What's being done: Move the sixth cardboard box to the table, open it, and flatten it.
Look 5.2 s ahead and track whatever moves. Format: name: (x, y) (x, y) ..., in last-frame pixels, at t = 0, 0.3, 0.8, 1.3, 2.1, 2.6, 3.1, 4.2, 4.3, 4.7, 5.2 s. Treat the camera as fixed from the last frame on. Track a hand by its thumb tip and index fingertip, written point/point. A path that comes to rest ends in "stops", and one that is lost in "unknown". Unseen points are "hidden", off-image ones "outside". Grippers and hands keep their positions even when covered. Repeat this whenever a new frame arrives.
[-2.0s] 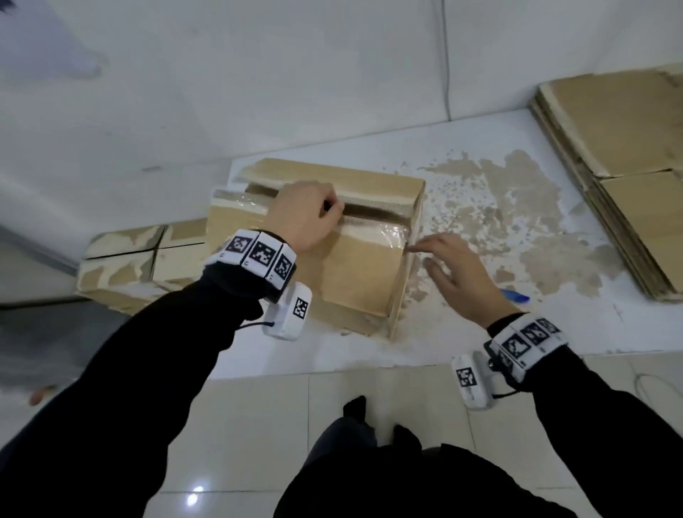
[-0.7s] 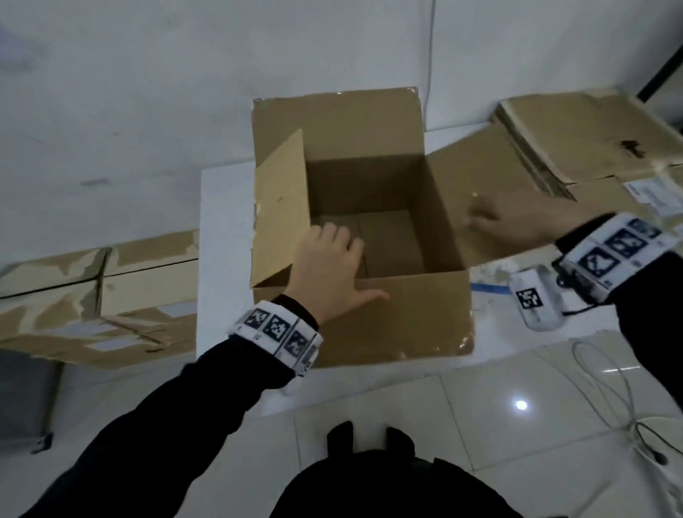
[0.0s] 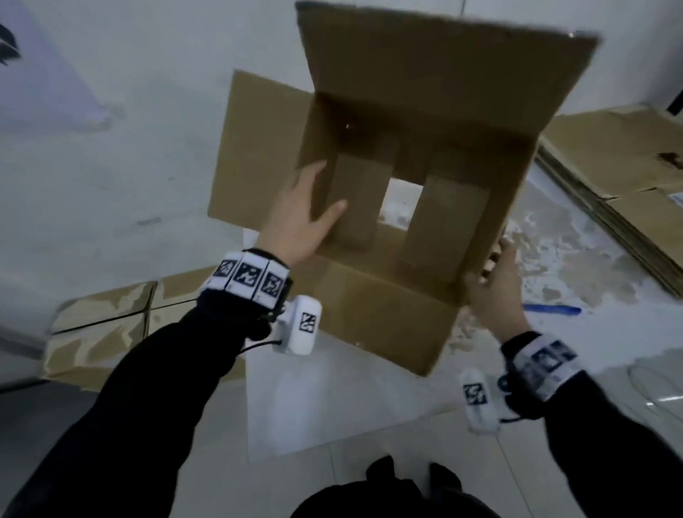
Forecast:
brown cardboard box with white labels: (400, 192) (359, 227) (355, 247) (371, 248) (466, 234) (423, 228) (436, 194) (381, 258) (379, 259) (373, 257) (368, 261)
left hand: (345, 201)/(322, 160) (453, 194)/(413, 119) (376, 268)/(370, 207) (380, 269)/(344, 189) (420, 227)/(390, 191) (416, 243)/(403, 216) (385, 215)/(385, 212) (383, 303)/(368, 279) (369, 311)/(358, 286) (367, 237)/(358, 220) (361, 247)/(333, 225)
right hand: (472, 269)/(490, 236) (401, 332)/(435, 302) (480, 299)/(459, 302) (425, 195)/(407, 172) (523, 259)/(496, 285) (411, 188)/(409, 174) (468, 158)/(451, 176) (404, 297)/(405, 275) (426, 294)/(430, 269) (375, 234)/(374, 215) (377, 234)/(383, 216)

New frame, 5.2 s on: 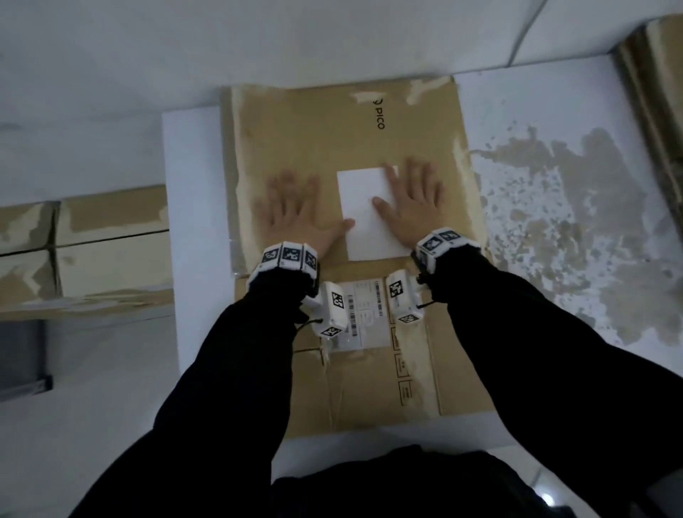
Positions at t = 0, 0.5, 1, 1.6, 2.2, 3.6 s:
brown cardboard box with white labels: (357, 262) (369, 302) (375, 331) (670, 271) outside outside
left hand: (348, 221)/(309, 174) (304, 298)/(253, 259) (266, 298)/(247, 310) (473, 204)/(453, 218) outside outside
right hand: (374, 199)/(387, 166) (427, 260)/(455, 228) (499, 288)/(507, 283) outside outside (607, 473)/(589, 469)

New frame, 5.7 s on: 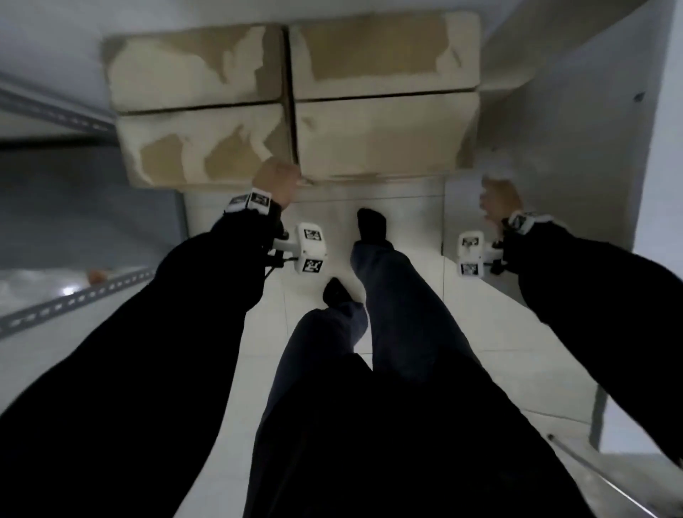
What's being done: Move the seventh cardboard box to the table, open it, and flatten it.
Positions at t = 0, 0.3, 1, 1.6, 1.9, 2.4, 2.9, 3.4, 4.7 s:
cardboard box with pale torn patches: (384, 96) (386, 90) (422, 116) outside outside outside outside outside hidden
left hand: (295, 167)/(298, 170) (313, 83)/(294, 104) (317, 95)/(302, 104) (363, 214)/(341, 149) outside outside outside outside outside
right hand: (486, 174)/(477, 186) (464, 64)/(480, 90) (530, 103)/(512, 132) outside outside outside outside outside unknown

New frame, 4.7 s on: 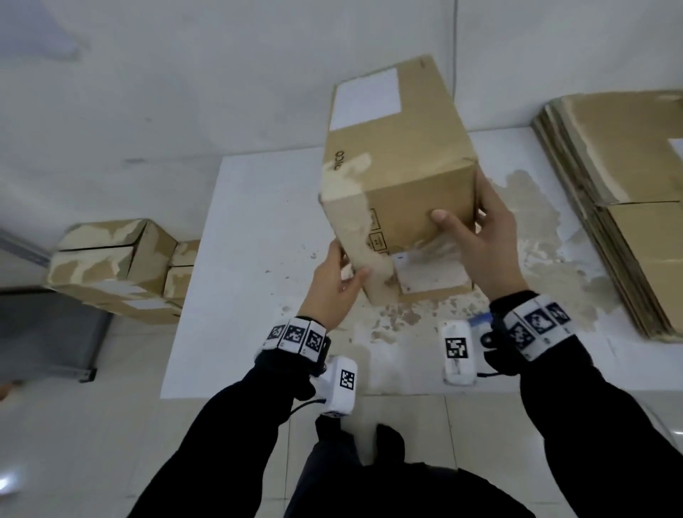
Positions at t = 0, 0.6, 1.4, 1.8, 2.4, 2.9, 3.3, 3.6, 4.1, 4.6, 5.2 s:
cardboard box with pale torn patches: (400, 182) (330, 215) (324, 208) (297, 207) (289, 206) (295, 207) (296, 208) (300, 203) (319, 211) (313, 213) (309, 210)
blue utility knife: (480, 318) (480, 318) (354, 165) (303, 145) (291, 140) (290, 144) (297, 162) (310, 192) (335, 266) (341, 277) (342, 272)
left hand: (366, 265)/(352, 236) (284, 250)/(263, 229) (286, 206)/(275, 177) (280, 206)/(282, 178) (278, 204)/(280, 176) (289, 205)/(279, 175) (289, 205)/(277, 174) (290, 206)/(278, 174) (290, 206)/(282, 174) (319, 234)/(331, 228) (338, 231)/(334, 222)
right hand: (438, 208)/(469, 164) (467, 270)/(458, 250) (372, 173)/(363, 164) (320, 154)/(319, 148) (303, 138)/(310, 140) (303, 141)/(310, 143) (313, 160)/(316, 161) (333, 196)/(329, 194) (358, 272)/(352, 262) (373, 301)/(357, 263) (366, 285)/(358, 267)

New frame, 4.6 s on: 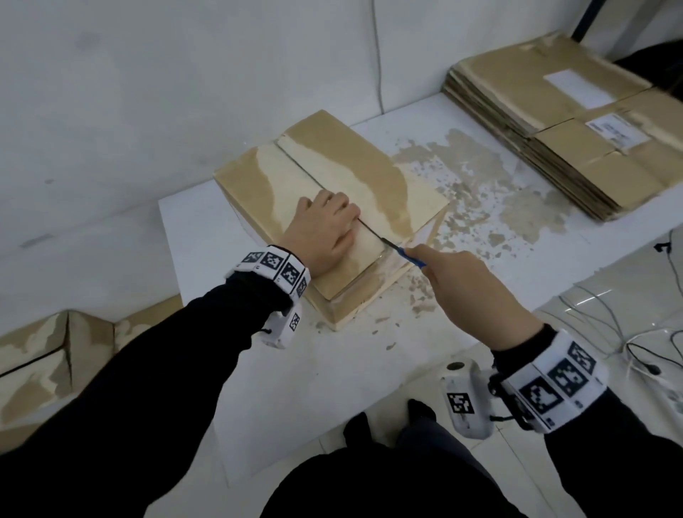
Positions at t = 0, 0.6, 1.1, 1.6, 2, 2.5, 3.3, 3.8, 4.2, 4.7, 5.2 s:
cardboard box with pale torn patches: (333, 211) (328, 209) (332, 209) (335, 210) (342, 198) (351, 201) (375, 232) (361, 243) (360, 244) (349, 238) (346, 239)
blue utility knife: (408, 255) (404, 250) (403, 247) (437, 256) (443, 259) (456, 226) (476, 177) (478, 227) (514, 216) (475, 220) (513, 193)
left hand: (354, 228)/(351, 221) (370, 218)/(354, 214) (368, 212)/(353, 209) (368, 210)/(349, 212) (369, 206)/(364, 221) (383, 204)/(375, 211) (342, 215)/(328, 194) (411, 232)/(385, 225) (407, 219)/(383, 214) (377, 205)/(356, 213) (369, 203)/(351, 210)
right hand: (439, 267)/(407, 240) (426, 255)/(406, 244) (423, 247)/(402, 244) (452, 262)/(427, 251) (446, 264)/(423, 244) (455, 265)/(431, 250) (468, 194)/(461, 205) (485, 222)/(462, 219) (523, 219)/(502, 213) (488, 230)/(471, 225) (518, 206)/(502, 191)

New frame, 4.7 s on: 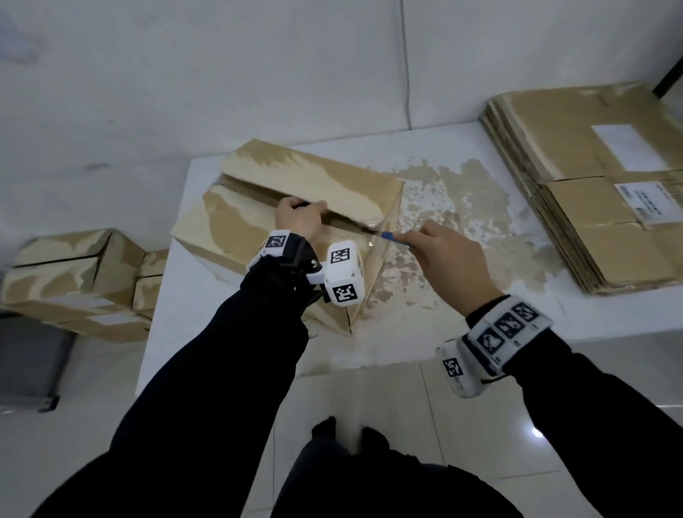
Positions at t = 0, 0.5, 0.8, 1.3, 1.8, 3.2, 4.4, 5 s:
cardboard box with pale torn patches: (293, 224) (289, 224) (292, 224) (289, 219) (280, 215) (257, 199) (267, 207) (278, 224)
blue utility knife: (391, 236) (464, 228) (441, 260) (455, 288) stops
left hand: (324, 202)/(310, 205) (319, 198)/(303, 201) (316, 178)/(280, 178) (261, 287)/(272, 266) (286, 302)/(257, 281) (334, 213)/(334, 131) (324, 194)/(276, 182) (339, 276)/(307, 209)
right hand: (416, 253)/(400, 243) (473, 244)/(464, 225) (436, 260)/(430, 246) (367, 179)/(378, 146) (275, 215)/(301, 225) (299, 287)/(337, 274) (376, 197)/(387, 201) (328, 171)/(344, 148)

